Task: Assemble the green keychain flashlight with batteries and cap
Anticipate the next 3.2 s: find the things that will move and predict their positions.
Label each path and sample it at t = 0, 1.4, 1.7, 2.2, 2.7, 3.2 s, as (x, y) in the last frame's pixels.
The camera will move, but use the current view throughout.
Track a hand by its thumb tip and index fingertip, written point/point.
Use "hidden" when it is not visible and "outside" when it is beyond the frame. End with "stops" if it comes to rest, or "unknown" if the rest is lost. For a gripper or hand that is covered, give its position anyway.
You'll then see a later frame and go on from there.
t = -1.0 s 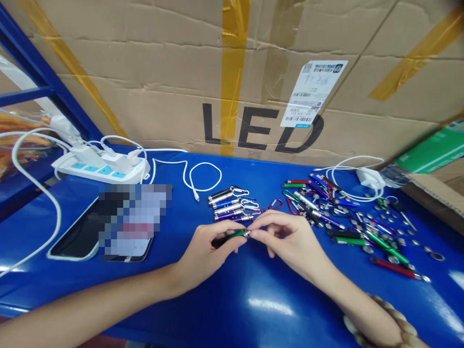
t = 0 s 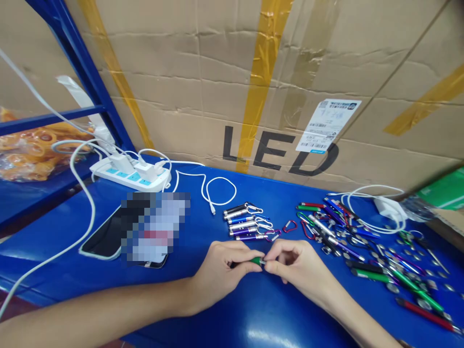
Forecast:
green keychain flashlight: (251, 261) (240, 242) (242, 243) (243, 237) (249, 253) (271, 245)
left hand: (263, 263)/(271, 260) (253, 239)/(256, 238) (254, 241)/(258, 240) (255, 242)/(252, 235) (267, 263)/(257, 251) (268, 269)/(256, 237)
right hand: (258, 269)/(266, 268) (255, 263)/(254, 260) (255, 273)/(251, 271) (266, 254)/(263, 249) (249, 271)/(248, 263) (261, 252)/(258, 246)

